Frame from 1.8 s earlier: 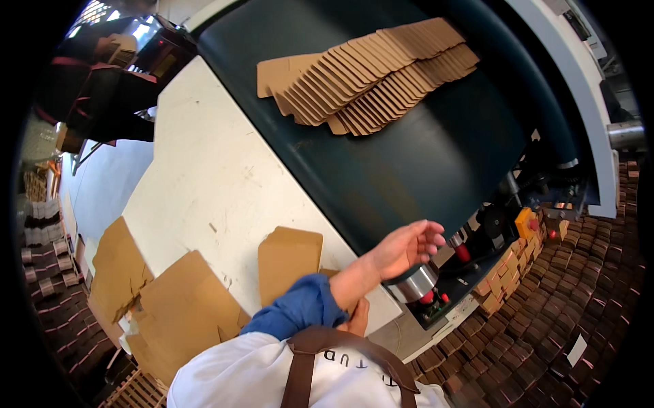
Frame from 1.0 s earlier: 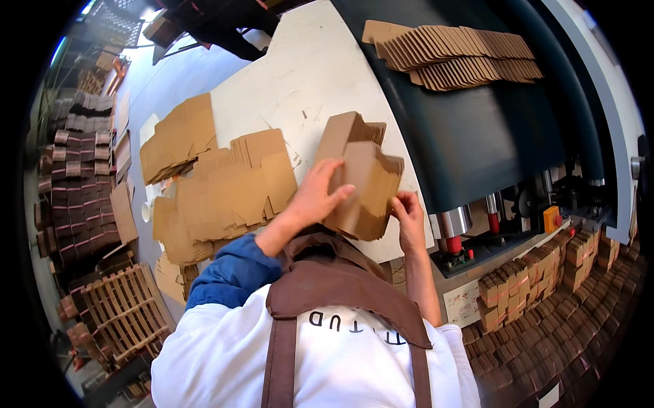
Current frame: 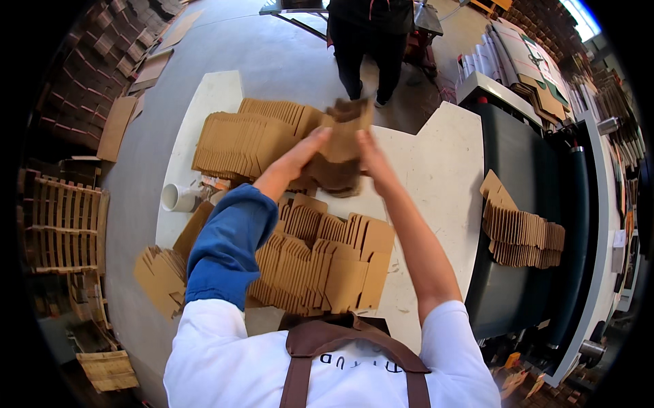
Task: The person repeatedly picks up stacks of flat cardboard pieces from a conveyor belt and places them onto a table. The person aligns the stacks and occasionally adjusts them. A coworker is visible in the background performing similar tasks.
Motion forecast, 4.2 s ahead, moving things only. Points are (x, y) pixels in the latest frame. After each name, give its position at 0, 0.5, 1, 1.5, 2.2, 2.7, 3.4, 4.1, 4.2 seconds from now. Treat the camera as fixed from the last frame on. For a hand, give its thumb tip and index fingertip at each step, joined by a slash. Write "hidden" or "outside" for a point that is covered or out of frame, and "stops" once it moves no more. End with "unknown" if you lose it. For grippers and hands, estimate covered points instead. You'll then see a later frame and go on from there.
stack of brown cardboard blanks: (340, 146) (311, 141) (317, 142) stops
stack of brown cardboard blanks: (519, 233) (519, 233) (519, 233) (509, 232) (540, 236) (545, 241) (442, 320) (447, 313) (445, 312)
left hand: (324, 129)/(323, 126) (288, 135)/(293, 119) (444, 227)/(439, 223) (464, 225)/(461, 217) (530, 249)/(524, 229) (527, 268)/(536, 224) (429, 322)/(421, 293) (419, 315)/(428, 274) (415, 317)/(425, 277)
right hand: (359, 136)/(367, 132) (321, 156)/(323, 154) (486, 255)/(480, 252) (536, 258)/(532, 257) (562, 251)/(558, 245) (549, 250)/(541, 238) (463, 323)/(446, 316) (441, 333)/(445, 314) (440, 332)/(444, 314)

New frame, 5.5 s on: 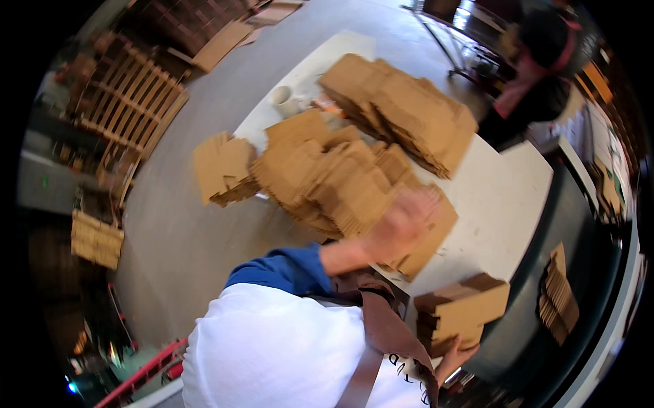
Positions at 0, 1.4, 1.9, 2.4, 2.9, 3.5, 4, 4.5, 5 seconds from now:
stack of brown cardboard blanks: (462, 311) (491, 255) (491, 255) (477, 314) (480, 296) (452, 295) (449, 302) (468, 300) (458, 298)
left hand: (424, 230)/(438, 212) (188, 164)/(187, 161) (204, 130)/(207, 127) (444, 230)/(459, 229) (503, 378)/(504, 376) (512, 347)/(508, 348) (493, 357)/(500, 349) (453, 317)/(456, 288) (442, 302)/(440, 279)
right hand: (461, 337)/(480, 345) (370, 25)/(373, 27) (465, 31)/(462, 36) (482, 313)/(490, 317) (454, 326)/(465, 328) (445, 332)/(450, 339) (451, 349)/(445, 343) (462, 340)/(461, 339) (460, 324)/(461, 314)

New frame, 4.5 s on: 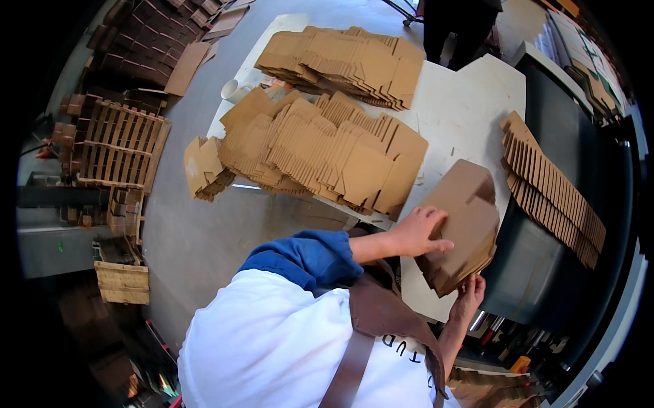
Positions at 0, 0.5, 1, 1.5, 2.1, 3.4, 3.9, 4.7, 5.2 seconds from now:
stack of brown cardboard blanks: (460, 224) (443, 221) (435, 243) (376, 367) (400, 309) hidden hidden hidden hidden
stack of brown cardboard blanks: (547, 189) (547, 189) (547, 189) (547, 189) (547, 189) (547, 189) (515, 175) (520, 168) (526, 170)
left hand: (446, 247)/(443, 214) (426, 230)/(426, 210) (406, 249)/(416, 223) (349, 358)/(382, 343) (399, 299)/(398, 295) (448, 120)/(445, 115) (466, 106)/(460, 115) (477, 155)/(477, 159) (480, 155)/(479, 155)
right hand: (472, 275)/(471, 275) (455, 252)/(459, 243) (420, 270)/(440, 260) (347, 368)/(357, 366) (392, 310)/(391, 310) (404, 330)/(403, 326) (491, 206)/(482, 203) (496, 195)/(486, 188) (514, 212)/(507, 210)

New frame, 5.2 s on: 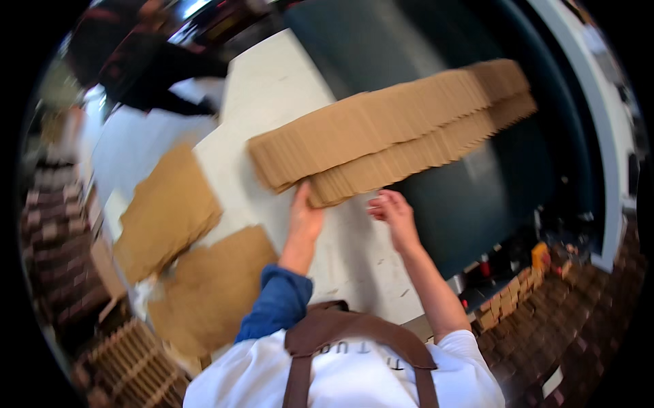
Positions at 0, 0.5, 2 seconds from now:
stack of brown cardboard blanks: (353, 148) (373, 145) (350, 141)
left hand: (301, 185)/(305, 175) (299, 184)/(301, 171) (333, 213)/(313, 147)
right hand: (383, 196)/(378, 193) (390, 174)/(398, 166) (384, 164)/(381, 144)

